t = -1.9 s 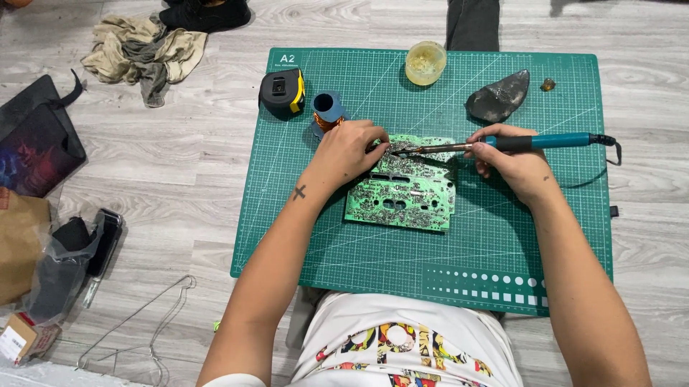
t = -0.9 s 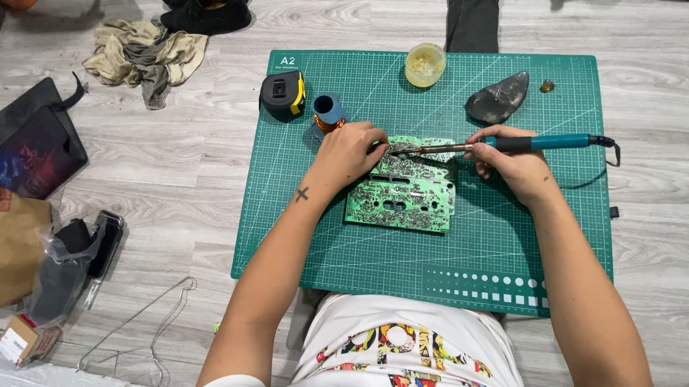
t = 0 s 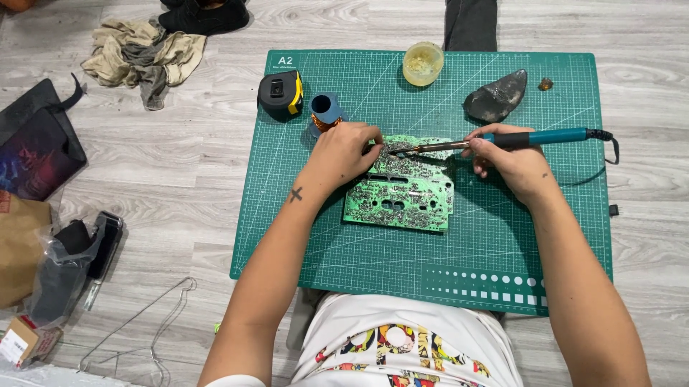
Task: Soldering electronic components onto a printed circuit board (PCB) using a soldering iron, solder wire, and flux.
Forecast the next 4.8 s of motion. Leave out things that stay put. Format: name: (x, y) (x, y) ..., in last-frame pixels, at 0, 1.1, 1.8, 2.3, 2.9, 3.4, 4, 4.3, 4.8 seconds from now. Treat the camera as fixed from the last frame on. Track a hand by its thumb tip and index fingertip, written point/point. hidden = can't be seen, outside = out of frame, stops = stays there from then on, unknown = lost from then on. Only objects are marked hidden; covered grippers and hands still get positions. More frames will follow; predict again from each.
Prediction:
teal soldering iron: (495, 141) (492, 141) (490, 135) (477, 133) stops
thin solder wire: (380, 146) (379, 152) (384, 141) (391, 139) (390, 138) (395, 143) (401, 146) stops
left hand: (375, 145)/(375, 146) (375, 154)/(375, 155) (387, 137)/(394, 135) (389, 133)/(393, 136) (396, 136)/(395, 135) (404, 144)/(383, 144) (407, 147)/(413, 136) stops
right hand: (472, 138)/(468, 138) (471, 138)/(468, 137) (497, 119)/(467, 155) (490, 109)/(467, 169) (483, 113)/(471, 153) (479, 116)/(467, 158) (477, 121)/(453, 126) (480, 121)/(455, 129) (483, 120)/(459, 132)

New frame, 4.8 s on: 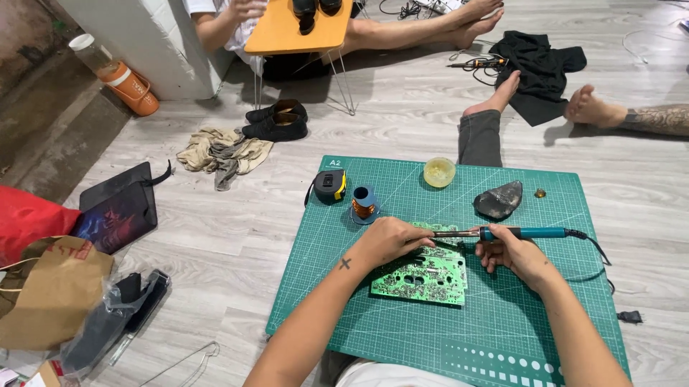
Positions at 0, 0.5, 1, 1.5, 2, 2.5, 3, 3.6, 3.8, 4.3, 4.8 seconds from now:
teal soldering iron: (491, 233) (488, 227) (476, 232) stops
left hand: (429, 239)/(435, 232) (426, 233)/(427, 224) (417, 223)/(422, 221) (425, 236)/(424, 235) (416, 223)/(419, 222) (422, 236)/(423, 230) (424, 242)/(424, 238) (414, 227)/(417, 223) (416, 227)/(420, 225) (424, 237)/(424, 234) (422, 238)/(421, 237)
right hand: (494, 224)/(474, 233) (493, 223)/(476, 245) (471, 253)/(461, 258) (438, 240)/(434, 238) (427, 254)/(424, 253) (427, 246)/(432, 239) (433, 247)/(432, 246) (428, 254)/(430, 252) (433, 243)/(439, 243) (436, 236)/(439, 243) (435, 242)/(434, 243)

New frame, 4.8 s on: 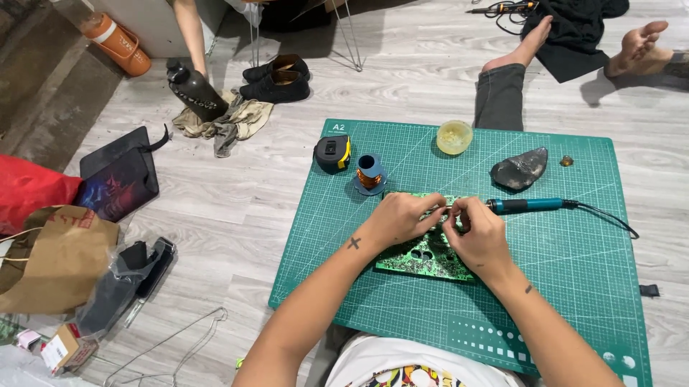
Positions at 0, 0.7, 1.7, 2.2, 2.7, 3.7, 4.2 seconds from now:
left hand: (439, 208)/(438, 207) (442, 208)/(438, 206) (441, 211)/(441, 208) (433, 207)/(430, 208) (437, 216)/(439, 215) (446, 208)/(452, 197) (439, 203)/(444, 197)
right hand: (453, 214)/(452, 215) (455, 212)/(454, 210) (465, 208)/(460, 203) (465, 209)/(461, 203) (460, 211)/(457, 207) (468, 203)/(471, 200) (457, 207)/(454, 202)

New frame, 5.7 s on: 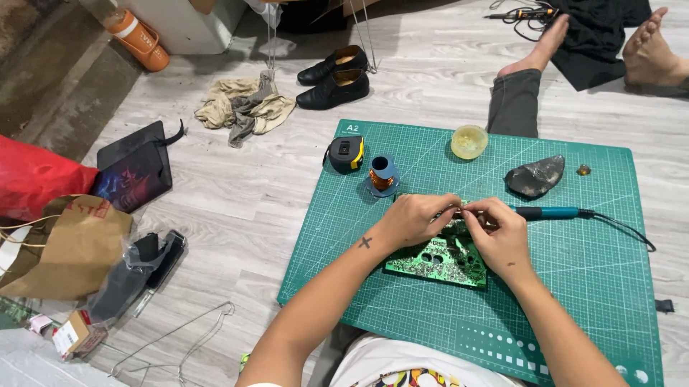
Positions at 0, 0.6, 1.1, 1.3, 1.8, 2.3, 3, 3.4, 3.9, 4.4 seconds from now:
teal soldering iron: (521, 213) (521, 213) (521, 213) (521, 213) (521, 213) (523, 215) (552, 197) (570, 197) (587, 197) (591, 196)
thin solder wire: (460, 210) (461, 211) (460, 213) (461, 216) (444, 210) (435, 212) (439, 216) (447, 222) (451, 221) (464, 223)
left hand: (454, 207)/(456, 206) (457, 207)/(455, 205) (459, 210)/(446, 213) (457, 214)/(449, 219) (440, 211)/(439, 211) (431, 216)/(430, 213) (435, 217)/(432, 215) (442, 223)/(440, 221) (446, 220)/(442, 217) (457, 218)/(452, 219)
right hand: (467, 212)/(465, 209) (470, 211)/(465, 211) (472, 213)/(466, 215) (470, 216)/(466, 218) (480, 218)/(479, 215) (533, 231)/(530, 212) (553, 210)/(562, 189) (579, 193)/(616, 202) (598, 192)/(608, 197) (599, 189)/(603, 194)

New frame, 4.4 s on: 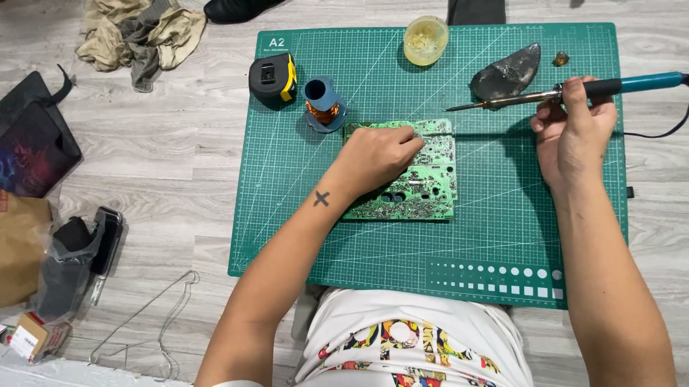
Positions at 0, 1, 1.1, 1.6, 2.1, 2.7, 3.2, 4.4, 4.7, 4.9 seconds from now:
teal soldering iron: (565, 92) (555, 110) (547, 113) (549, 119) stops
right hand: (574, 79)/(578, 84) (535, 100)/(559, 94) (526, 105)/(549, 101) (528, 112)/(524, 115) (522, 116)/(519, 118) stops

